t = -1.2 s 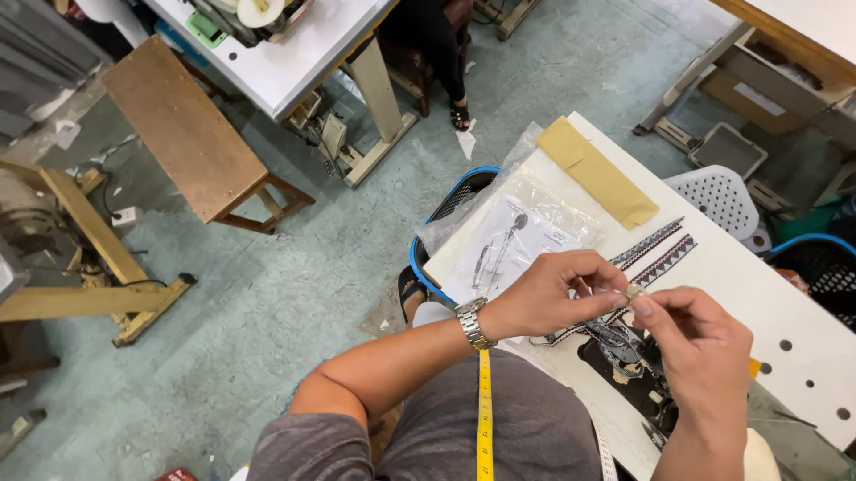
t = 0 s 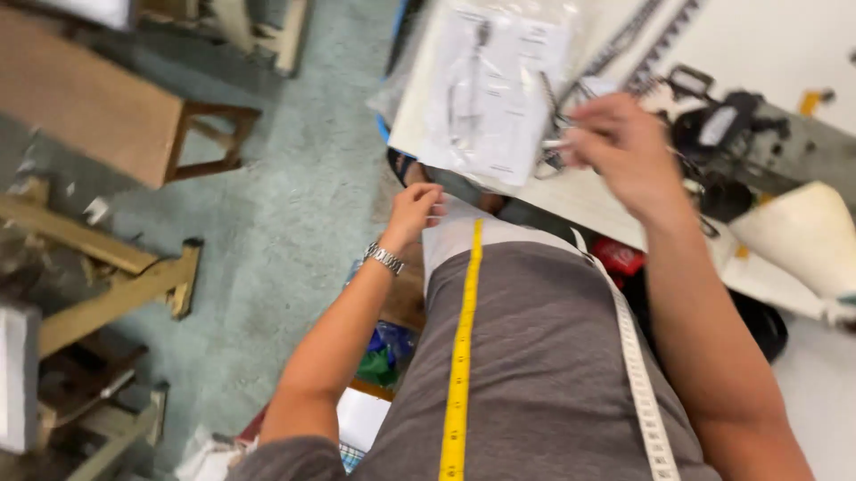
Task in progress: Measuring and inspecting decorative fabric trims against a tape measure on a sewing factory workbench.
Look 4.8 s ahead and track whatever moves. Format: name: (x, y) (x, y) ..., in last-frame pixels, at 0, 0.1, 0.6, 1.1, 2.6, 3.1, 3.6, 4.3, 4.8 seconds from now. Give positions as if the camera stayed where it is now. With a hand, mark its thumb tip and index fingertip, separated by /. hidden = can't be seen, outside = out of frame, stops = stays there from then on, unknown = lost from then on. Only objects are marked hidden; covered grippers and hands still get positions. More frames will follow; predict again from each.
small cream trim piece: (555, 144) (531, 144) (516, 175) (533, 131) (488, 84) (449, 40) (426, 31) (415, 69) (412, 97)
white printed garment spec sheet: (495, 96) (495, 96) (493, 90) (477, 124) (498, 84) stops
clear plastic bag: (499, 77) (499, 77) (497, 73) (488, 91) (500, 32) stops
left hand: (439, 184)/(443, 183) (446, 187)/(450, 179) (465, 167)/(480, 138) (461, 214)/(465, 192) (474, 71)/(479, 67) (437, 41)/(447, 21) (400, 24)/(423, 22) (399, 69)/(402, 60) (376, 105)/(378, 114)
right hand: (569, 132)/(576, 114) (532, 144)/(534, 125) (521, 183)/(516, 178) (533, 140)/(532, 136) (487, 95)/(500, 77) (464, 52)/(470, 52) (432, 39)/(436, 31) (414, 79)/(430, 53) (415, 103)/(417, 91)

